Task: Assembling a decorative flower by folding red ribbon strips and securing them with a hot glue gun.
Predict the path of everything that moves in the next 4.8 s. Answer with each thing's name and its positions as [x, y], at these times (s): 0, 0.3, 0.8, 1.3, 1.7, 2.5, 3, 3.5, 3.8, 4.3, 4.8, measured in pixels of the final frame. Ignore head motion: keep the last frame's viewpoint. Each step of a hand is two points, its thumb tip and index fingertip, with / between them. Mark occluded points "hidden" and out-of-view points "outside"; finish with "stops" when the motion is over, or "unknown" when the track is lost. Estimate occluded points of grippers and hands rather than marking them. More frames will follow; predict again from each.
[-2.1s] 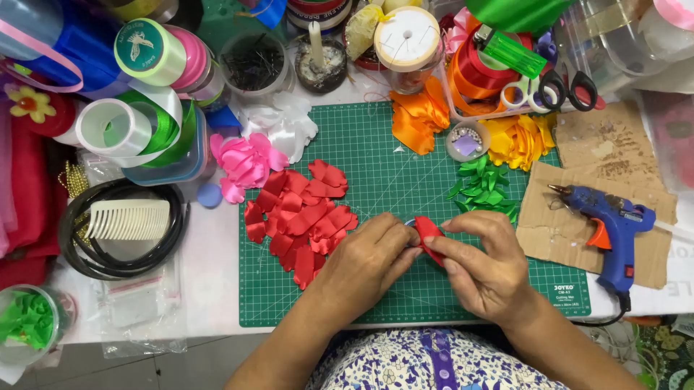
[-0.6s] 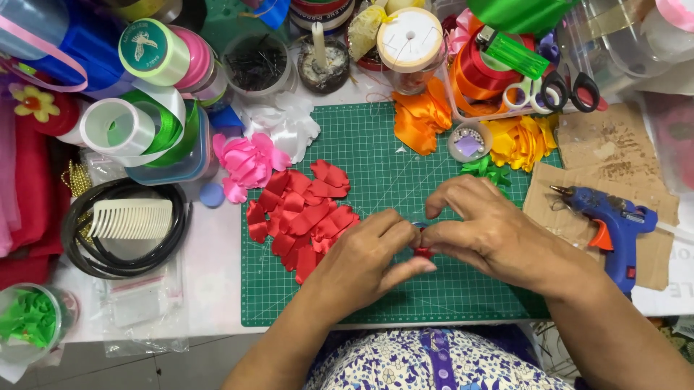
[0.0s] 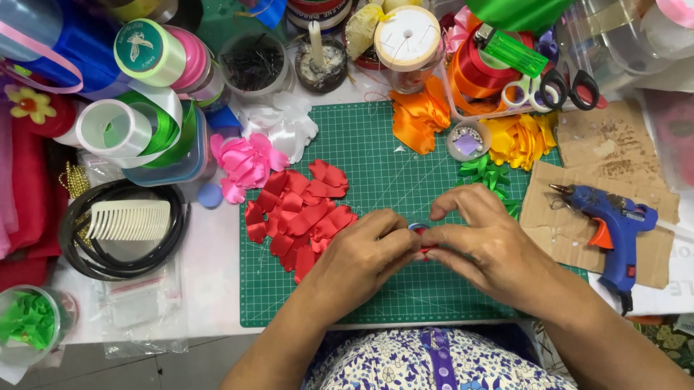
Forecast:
red ribbon petal: [424, 249] [425, 253] [425, 246] [426, 262] [426, 262] [426, 263] [425, 262] [429, 253] [430, 248] [428, 252] [423, 252]
left hand: [422, 251]/[409, 248] [424, 251]/[411, 246] [425, 256]/[410, 250] [421, 260]/[409, 255] [426, 263]/[412, 256] [426, 264]/[414, 256] [428, 264]/[413, 257] [427, 258]/[413, 256] stops
right hand: [426, 256]/[421, 240] [432, 246]/[425, 240] [432, 261]/[431, 246] [427, 263]/[427, 257] [433, 260]/[431, 258] [432, 259]/[430, 257] [436, 257]/[427, 252] [554, 261]/[566, 253] [641, 281]/[647, 279] [458, 269]/[460, 257] [432, 252]/[431, 248]

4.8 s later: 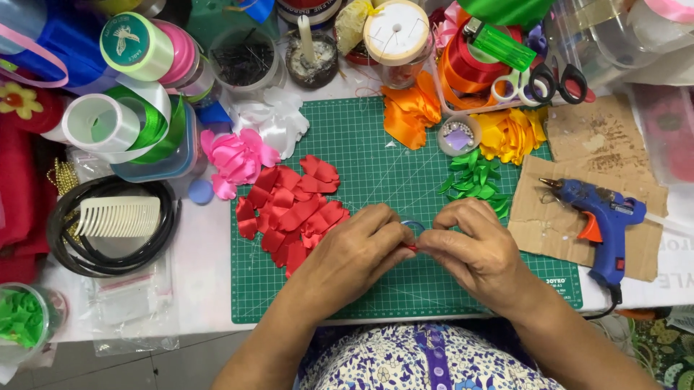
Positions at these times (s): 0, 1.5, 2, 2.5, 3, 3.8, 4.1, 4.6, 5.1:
blue hot glue gun: [605, 206] [639, 215] [552, 279] [526, 280] [518, 276] [522, 278] [523, 279] [529, 276] [532, 276]
right hand: [421, 247]/[421, 242] [622, 259]/[640, 233] [557, 311]/[554, 272] [523, 305]/[520, 275] [517, 301]/[518, 274] [519, 302]/[516, 275] [520, 304]/[521, 275] [526, 302]/[527, 275] [528, 302]/[533, 276]

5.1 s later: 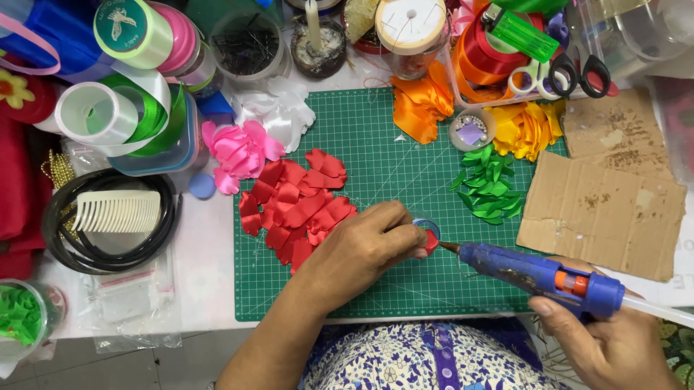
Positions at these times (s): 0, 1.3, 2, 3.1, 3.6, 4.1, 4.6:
blue hot glue gun: [544, 276] [632, 194] stops
small clear plastic bottle with blue neck: [427, 229] [321, 210] [215, 232] [324, 207] [396, 177] [402, 148] [394, 155]
red ribbon petal: [432, 242] [312, 223] [215, 259] [326, 226] [399, 187] [402, 162] [397, 172]
red ribbon petal: hidden hidden [369, 181] [426, 178] [421, 168] [420, 163] [440, 155]
pile of red ribbon petals: [297, 205] [297, 205] [330, 223] [424, 262] [426, 256] stops
left hand: [424, 246]/[416, 243] [314, 242]/[305, 227] [201, 266]/[190, 260] [314, 231]/[308, 222] [399, 190]/[387, 190] [399, 163]/[389, 163] [397, 176]/[384, 173]
right hand: [540, 303]/[544, 276] [457, 218]/[482, 161] [311, 278]/[288, 226] [393, 278]/[379, 254] [424, 182]/[436, 164] [420, 182]/[420, 161] [451, 166]/[440, 142]

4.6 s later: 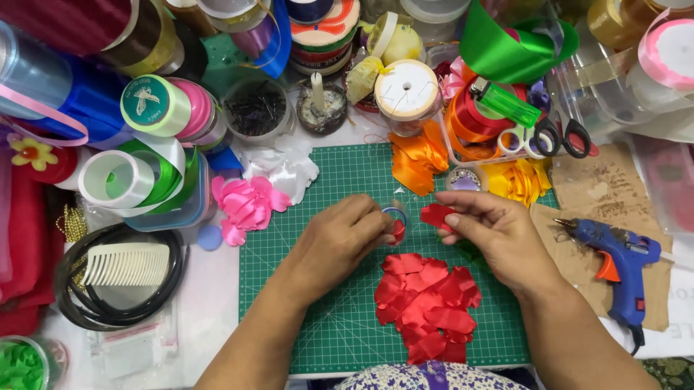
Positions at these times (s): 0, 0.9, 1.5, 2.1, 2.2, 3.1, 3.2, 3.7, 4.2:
red ribbon petal: [438, 217] [450, 228] [450, 220] [431, 221] [426, 222] [410, 231] [409, 232] stops
left hand: [398, 234]/[386, 231] [397, 236]/[389, 234] [396, 235]/[390, 233] [403, 238]/[400, 231] [402, 237]/[399, 230] stops
right hand: [448, 220]/[437, 197] [451, 219]/[445, 214] [452, 221]/[451, 211] [424, 218]/[425, 206] [423, 218]/[420, 208] [418, 220]/[402, 219] [419, 221]/[403, 220] [420, 227]/[403, 229] [418, 239]/[409, 234]

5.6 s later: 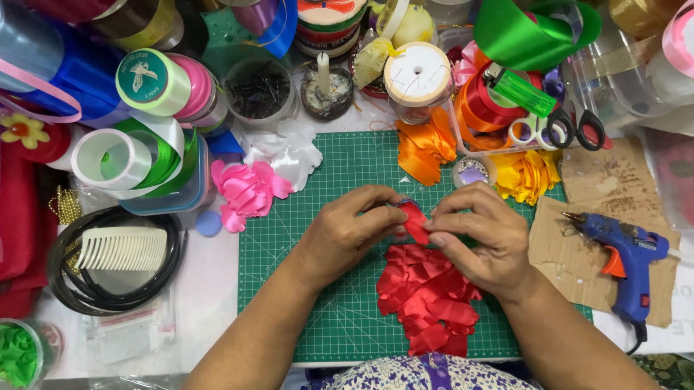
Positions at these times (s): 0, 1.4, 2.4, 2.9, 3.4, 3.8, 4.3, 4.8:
right hand: [433, 230]/[425, 226] [414, 219]/[409, 215] [417, 214]/[413, 214] [409, 215]/[416, 219] [417, 221]/[417, 221] [414, 216]/[411, 216] [437, 214]/[427, 201] [417, 220]/[416, 211]

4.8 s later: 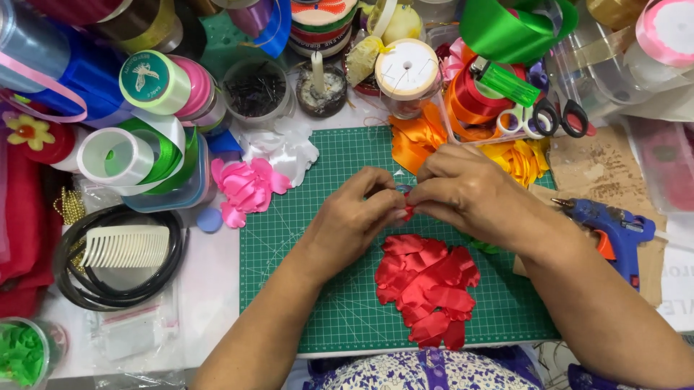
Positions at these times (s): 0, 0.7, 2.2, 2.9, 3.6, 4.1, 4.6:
blue hot glue gun: [616, 223] [616, 223] [657, 224] [509, 223] [489, 221] stops
left hand: [407, 212]/[399, 203] [398, 203]/[393, 200] [393, 210]/[391, 205] [399, 215]/[392, 206] stops
right hand: [411, 208]/[410, 199] [435, 206]/[427, 184] [607, 266]/[611, 252] [513, 252]/[503, 250] [493, 249]/[508, 267] [493, 248]/[504, 252] [494, 248]/[498, 233]

